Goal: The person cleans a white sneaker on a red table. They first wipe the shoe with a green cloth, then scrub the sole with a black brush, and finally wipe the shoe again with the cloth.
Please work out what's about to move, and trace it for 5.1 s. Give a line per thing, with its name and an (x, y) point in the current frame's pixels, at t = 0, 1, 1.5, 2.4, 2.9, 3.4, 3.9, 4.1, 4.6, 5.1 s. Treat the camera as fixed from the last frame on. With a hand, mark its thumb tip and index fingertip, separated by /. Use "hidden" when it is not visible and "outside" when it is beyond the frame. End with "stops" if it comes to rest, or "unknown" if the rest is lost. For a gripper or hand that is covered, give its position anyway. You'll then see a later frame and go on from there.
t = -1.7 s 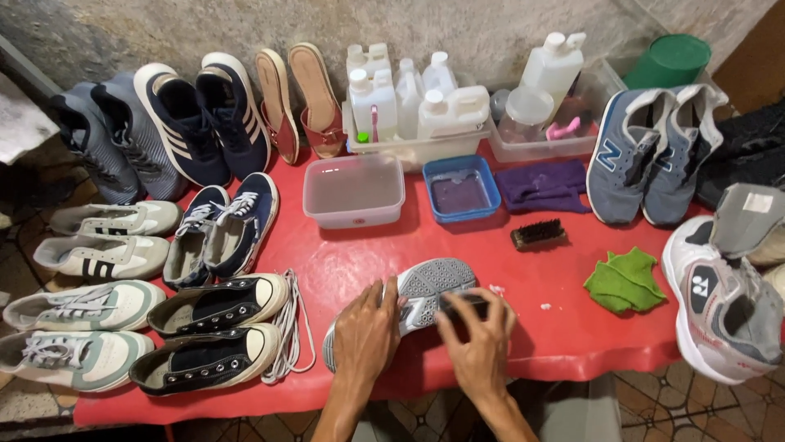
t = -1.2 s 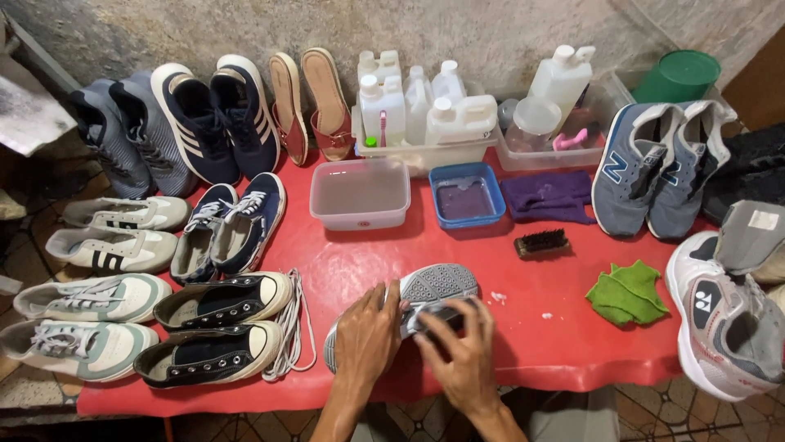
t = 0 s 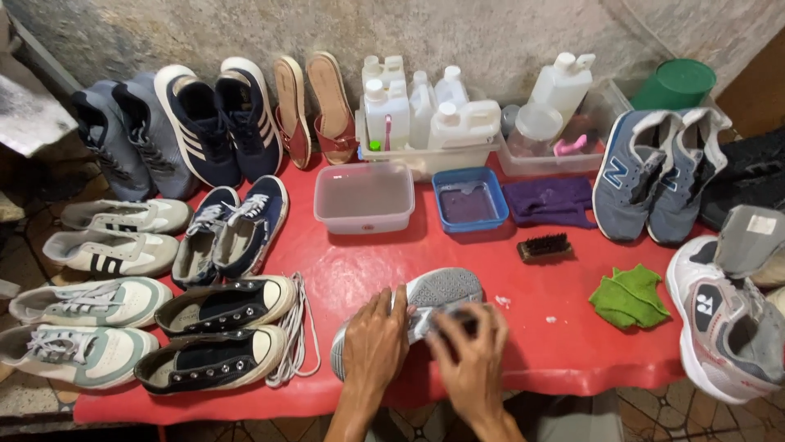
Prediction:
black scrubbing brush: (456, 323) (482, 316) (470, 317) (475, 305) (466, 308) (453, 311) (465, 306) (470, 310) (472, 310) (461, 317)
right hand: (433, 332)/(438, 311) (450, 331)/(455, 311) (446, 335)/(448, 316) (451, 314)/(455, 296) (438, 315)/(445, 298) (428, 319)/(434, 301) (436, 321)/(443, 300) (435, 325)/(440, 303) (442, 320)/(444, 301) (435, 329)/(440, 308)

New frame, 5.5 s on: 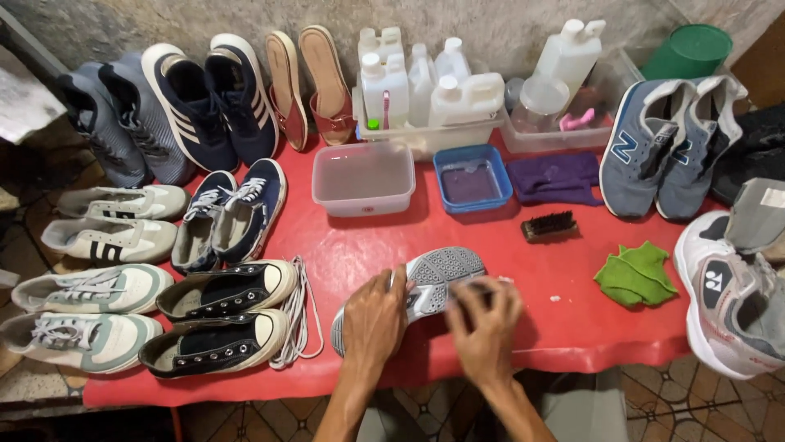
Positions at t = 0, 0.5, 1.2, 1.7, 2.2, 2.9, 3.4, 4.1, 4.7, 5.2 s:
black scrubbing brush: (473, 292) (473, 286) (447, 298) (451, 294) (454, 296) (502, 289) (512, 282) (485, 286) (501, 285) (500, 285)
left hand: (413, 282)/(399, 266) (413, 284)/(398, 265) (409, 280)/(400, 264) (407, 281)/(400, 263) (407, 281)/(399, 262) (415, 326)/(397, 263) (403, 315)/(394, 258) (406, 317)/(399, 256) stops
right hand: (451, 301)/(454, 284) (441, 305)/(446, 287) (425, 333)/(428, 313) (429, 325)/(431, 308) (430, 314)/(434, 292) (478, 295)/(487, 276) (489, 292)/(497, 272) (466, 298)/(469, 278) (473, 293)/(475, 276) (476, 297)/(477, 280)

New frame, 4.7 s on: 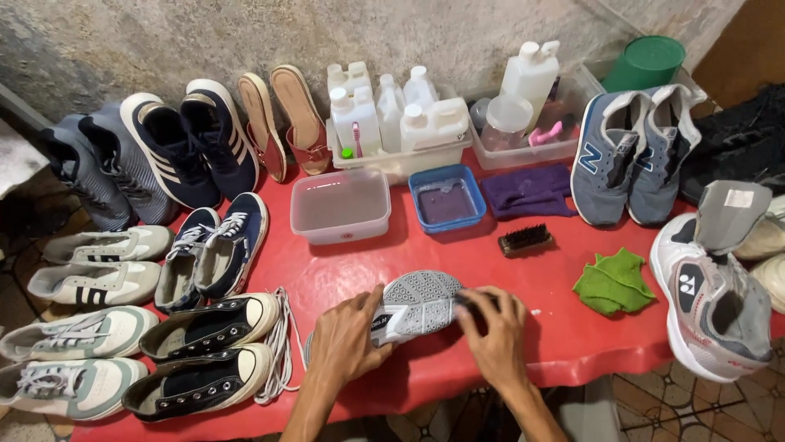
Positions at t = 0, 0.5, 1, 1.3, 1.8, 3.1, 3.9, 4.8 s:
black scrubbing brush: (478, 303) (479, 304) (492, 299) (493, 299) (459, 308) (407, 327) (435, 314) (425, 320)
right hand: (451, 314)/(453, 296) (456, 318)/(457, 299) (466, 319)/(476, 295) (468, 315)/(479, 293) (440, 322)/(445, 299) (396, 335)/(401, 312) (406, 331)/(410, 308) (409, 329)/(414, 307)

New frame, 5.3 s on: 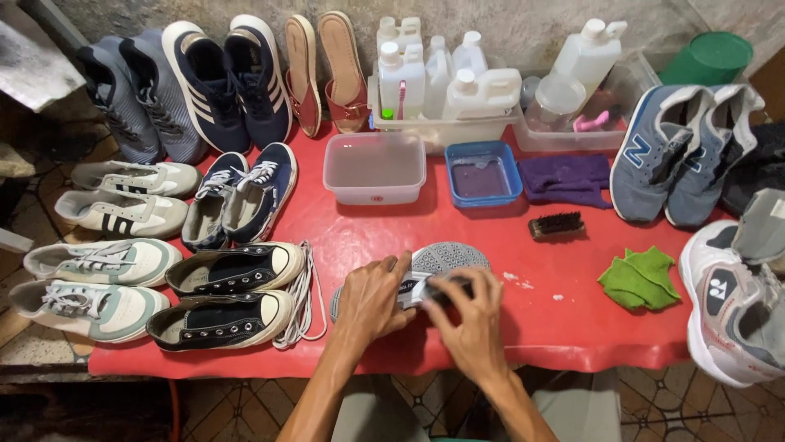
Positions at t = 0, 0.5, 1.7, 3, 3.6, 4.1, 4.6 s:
black scrubbing brush: (450, 290) (445, 294) (452, 292) (477, 295) (492, 288) (465, 289) (456, 291)
right hand: (433, 291)/(439, 274) (426, 299)/(432, 280) (434, 303)/(436, 283) (458, 308)/(462, 287) (470, 305)/(475, 282) (446, 302)/(452, 278) (433, 301)/(440, 278)

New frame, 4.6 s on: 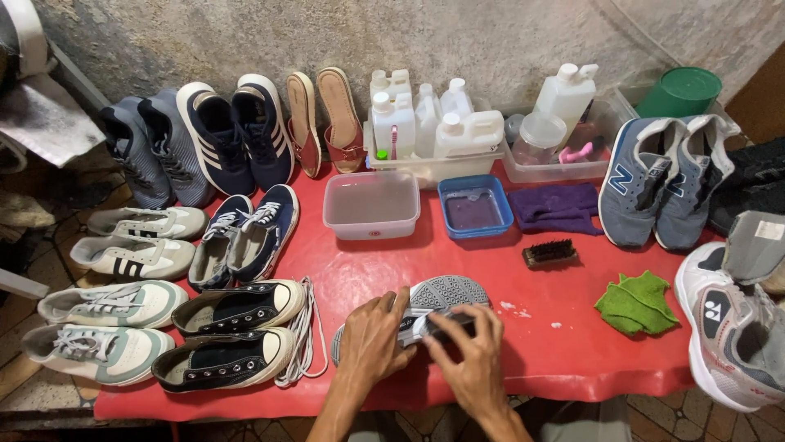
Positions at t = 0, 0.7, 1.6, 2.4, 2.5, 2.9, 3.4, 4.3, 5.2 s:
black scrubbing brush: (451, 325) (466, 315) (436, 325) (458, 323) (441, 329) (453, 327) (453, 328) (478, 320) (466, 313)
right hand: (430, 336)/(435, 313) (441, 327)/(447, 299) (422, 343)/(428, 318) (430, 334)/(436, 310) (425, 341)/(429, 317) (428, 342)/(429, 320) (433, 348)/(434, 326) (457, 328)/(461, 309) (447, 350)/(443, 330)

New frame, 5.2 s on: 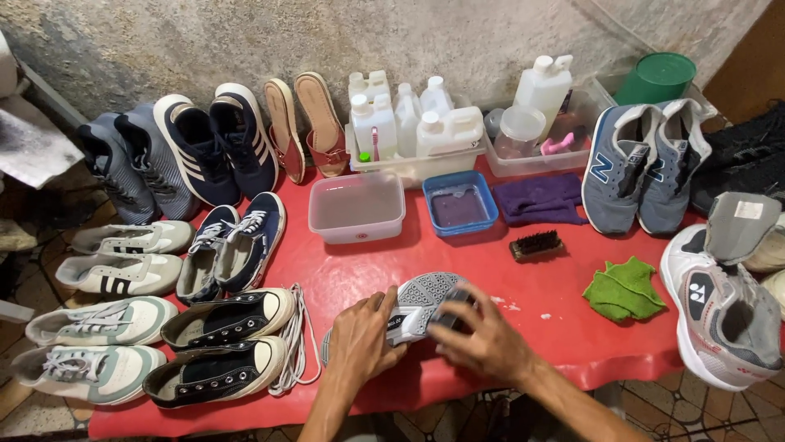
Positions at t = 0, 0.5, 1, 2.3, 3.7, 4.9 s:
black scrubbing brush: (454, 309) (446, 308) (454, 298) (484, 305) (493, 296) (471, 317)
right hand: (437, 347)/(432, 328) (441, 337)/(431, 329) (441, 335)/(434, 321) (469, 332)/(465, 312) (470, 331)/(465, 310) (456, 325)/(459, 307)

